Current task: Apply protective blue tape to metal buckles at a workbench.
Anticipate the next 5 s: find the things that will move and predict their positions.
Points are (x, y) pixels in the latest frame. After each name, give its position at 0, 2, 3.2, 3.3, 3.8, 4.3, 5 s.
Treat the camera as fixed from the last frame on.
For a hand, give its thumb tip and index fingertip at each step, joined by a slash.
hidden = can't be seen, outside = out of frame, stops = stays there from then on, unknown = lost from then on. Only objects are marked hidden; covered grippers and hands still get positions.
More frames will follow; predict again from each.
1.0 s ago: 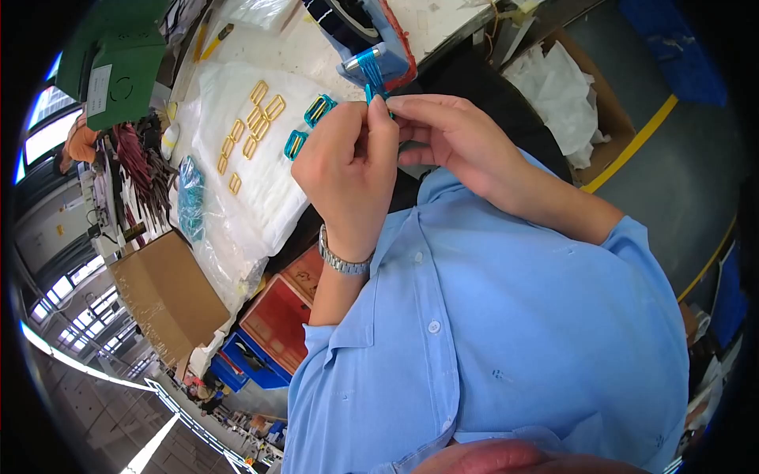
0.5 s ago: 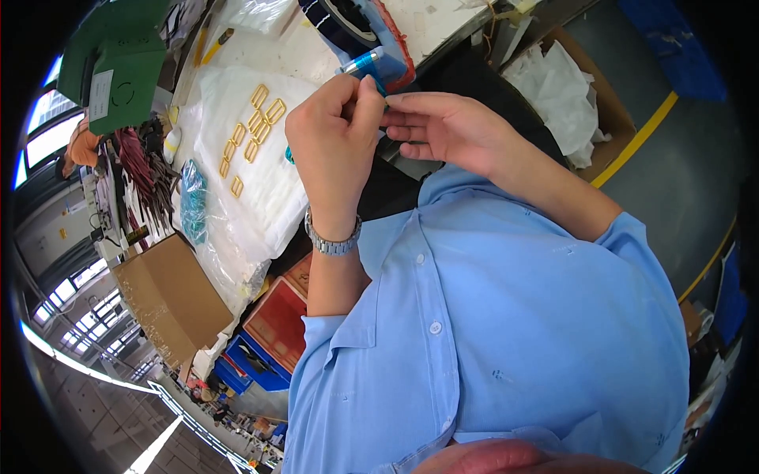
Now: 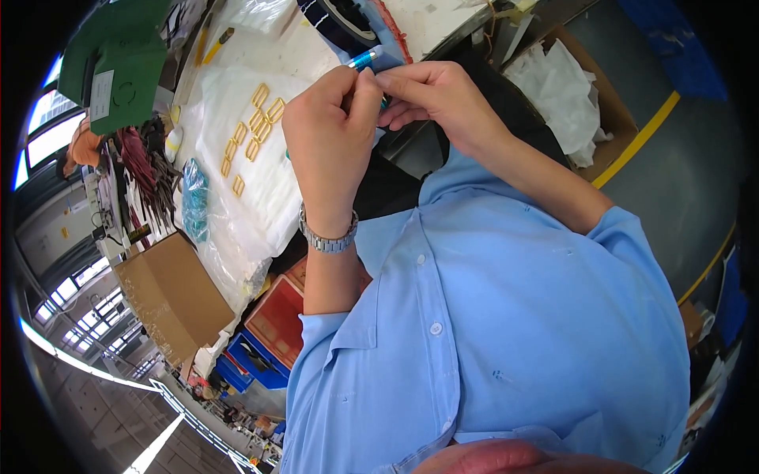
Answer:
gold metal buckle: (384, 102) (290, 153) (291, 146) stops
gold metal buckle: (238, 185) (238, 185) (237, 183) (237, 183) (237, 145) (291, 27) (382, 131)
left hand: (370, 75)/(360, 105) (310, 163)/(290, 149) (251, 181)/(246, 174) (241, 187)/(238, 181) (238, 154)/(239, 147) (263, 22)/(281, 16) (367, 128)/(376, 129)
right hand: (382, 80)/(368, 90) (357, 151)/(351, 159) (398, 128)/(390, 136) (403, 116)/(393, 123) (373, 50)/(392, 43) (365, 56)/(374, 47) (406, 142)/(394, 142)

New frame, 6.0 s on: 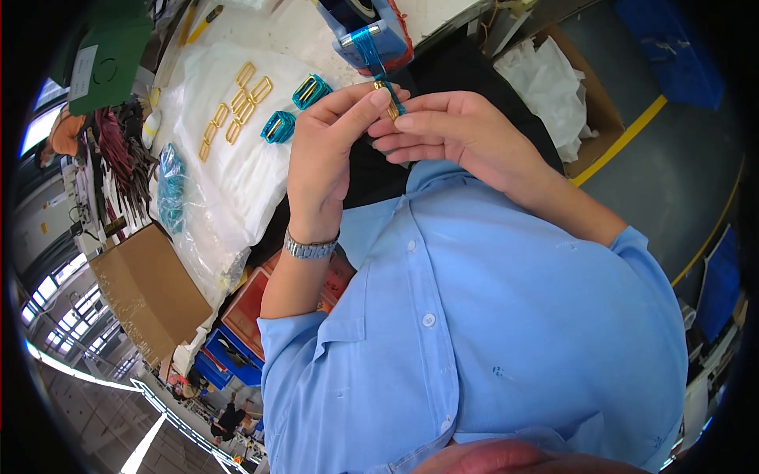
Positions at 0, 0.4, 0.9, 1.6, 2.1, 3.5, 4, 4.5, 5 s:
gold metal buckle: (388, 101) (387, 104) (381, 94) (380, 80) (380, 87) (369, 88) (373, 79) (377, 68) hidden
left hand: (380, 93)/(389, 90) (362, 91)/(387, 94) (358, 75)/(381, 80) (376, 108)/(369, 90) (380, 112)/(377, 100) (354, 68)/(357, 91) (364, 59)/(352, 86) (356, 72)/(362, 82) (395, 108)/(395, 79)
right hand: (403, 114)/(384, 120) (411, 148)/(402, 121) (383, 128)/(366, 82) (369, 106)/(362, 89) (380, 125)/(373, 121) (365, 109)/(365, 85) (369, 93)/(357, 72) (369, 86)/(360, 69) (392, 94)/(382, 96)

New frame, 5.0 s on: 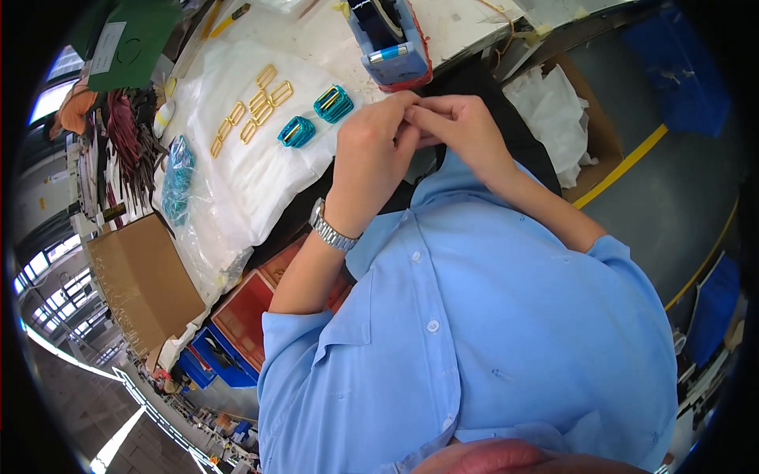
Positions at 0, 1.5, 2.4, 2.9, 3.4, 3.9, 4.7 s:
gold metal buckle: hidden (265, 133) (291, 132) stops
gold metal buckle: (249, 132) (249, 132) (249, 132) (249, 132) (247, 131) (232, 123) (319, 23)
left hand: (410, 127)/(412, 99) (284, 132)/(263, 121) (309, 138)/(287, 117) (310, 141)/(292, 120) (252, 134)/(246, 127) (233, 130)/(231, 124) (283, 20)/(304, 17)
right hand: (408, 114)/(398, 114) (367, 170)/(340, 131) (385, 182)/(374, 169) (380, 173)/(370, 173) (395, 173)/(385, 176) (402, 45)/(420, 44) (389, 59)/(392, 54)

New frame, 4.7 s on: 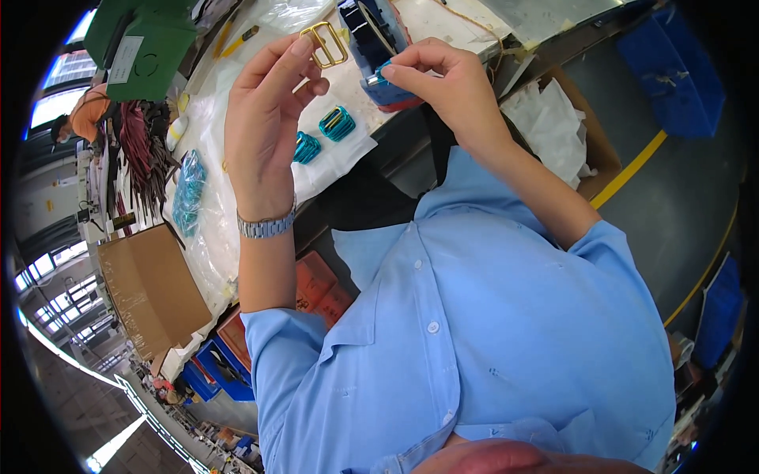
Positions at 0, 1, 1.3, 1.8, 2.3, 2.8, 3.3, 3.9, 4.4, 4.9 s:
gold metal buckle: (324, 45) (399, 145) (403, 143) (404, 141) (404, 142) (400, 138) (408, 118) (408, 137) (396, 117) (387, 120)
left hand: (292, 43)/(311, 40) (390, 132)/(393, 144) (397, 130)/(398, 142) (402, 133)/(401, 136) (396, 129)/(410, 132) (388, 116)/(407, 127) (395, 118)/(406, 132) (403, 154)/(399, 147) (397, 107)/(396, 124) (381, 99)/(384, 121)
right hand: (387, 78)/(391, 73) (417, 159)/(398, 155) (407, 160)/(402, 160) (409, 159)/(402, 154) (419, 169)/(406, 163) (404, 158)/(396, 116) (396, 137)/(392, 120) (395, 150)/(393, 139) (404, 142)/(391, 123) (388, 143)/(380, 110)

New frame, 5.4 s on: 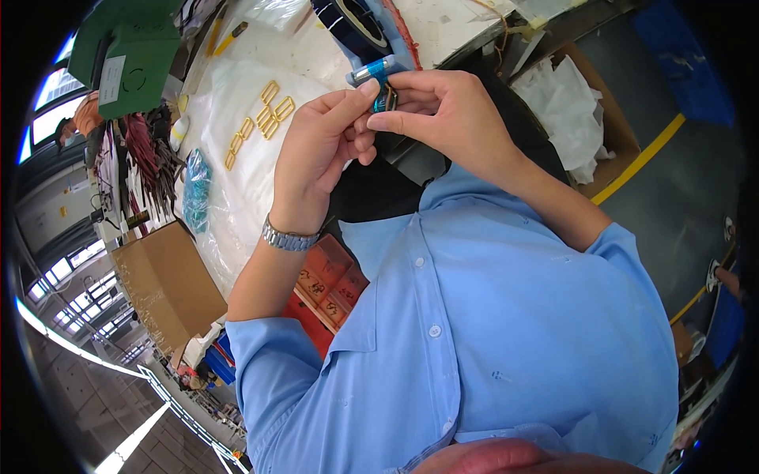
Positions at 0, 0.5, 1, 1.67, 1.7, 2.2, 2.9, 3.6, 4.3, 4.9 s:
gold metal buckle: (384, 98) (393, 94) (405, 164) (282, 174) stops
gold metal buckle: (236, 143) (236, 143) (236, 143) (236, 143) (236, 143) (239, 136) (323, 11) (381, 150) (396, 139) (401, 134)
left hand: (366, 86)/(372, 102) (393, 121)/(389, 91) (406, 177)/(398, 147) (291, 180)/(274, 169) (289, 179)/(274, 169) (244, 138)/(240, 134) (311, 13)/(325, 5) (359, 137)/(372, 143) (391, 123)/(392, 129) (391, 124)/(404, 119)
right hand: (375, 121)/(376, 99) (384, 115)/(387, 109) (416, 151)/(409, 158) (373, 185)/(353, 163) (377, 186)/(358, 163) (402, 176)/(397, 170) (383, 64)/(397, 54) (412, 148)/(409, 156) (397, 155)/(397, 153) (404, 152)/(394, 155)

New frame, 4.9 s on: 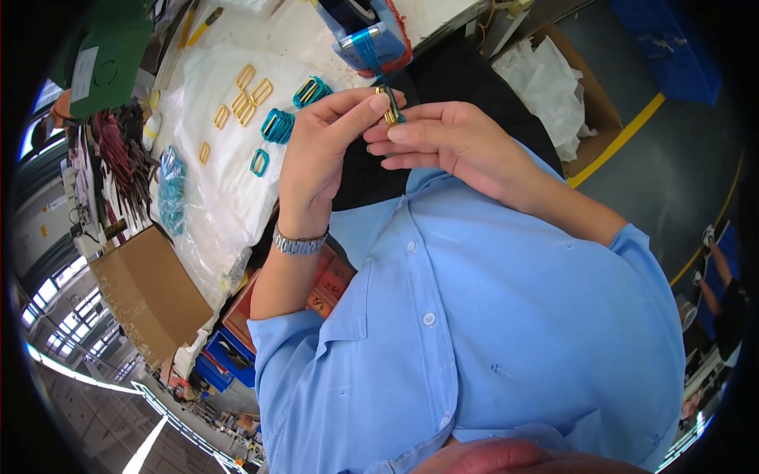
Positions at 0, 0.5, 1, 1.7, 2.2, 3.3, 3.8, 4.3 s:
gold metal buckle: (389, 107) (379, 100) (383, 78) (377, 89) (371, 77) (365, 76) (369, 69) (386, 123)
left hand: (378, 97)/(390, 94) (359, 83)/(384, 94) (370, 82)/(387, 98) (370, 97)/(370, 96) (366, 64)/(369, 87) (363, 64)/(357, 85) (362, 97)/(360, 62) (389, 147)/(376, 114)
right hand: (395, 124)/(382, 129) (386, 127)/(379, 75) (372, 100)/(364, 79) (382, 116)/(369, 105) (378, 104)/(358, 79) (363, 100)/(359, 72) (363, 87)/(355, 72) (391, 110)/(389, 126)

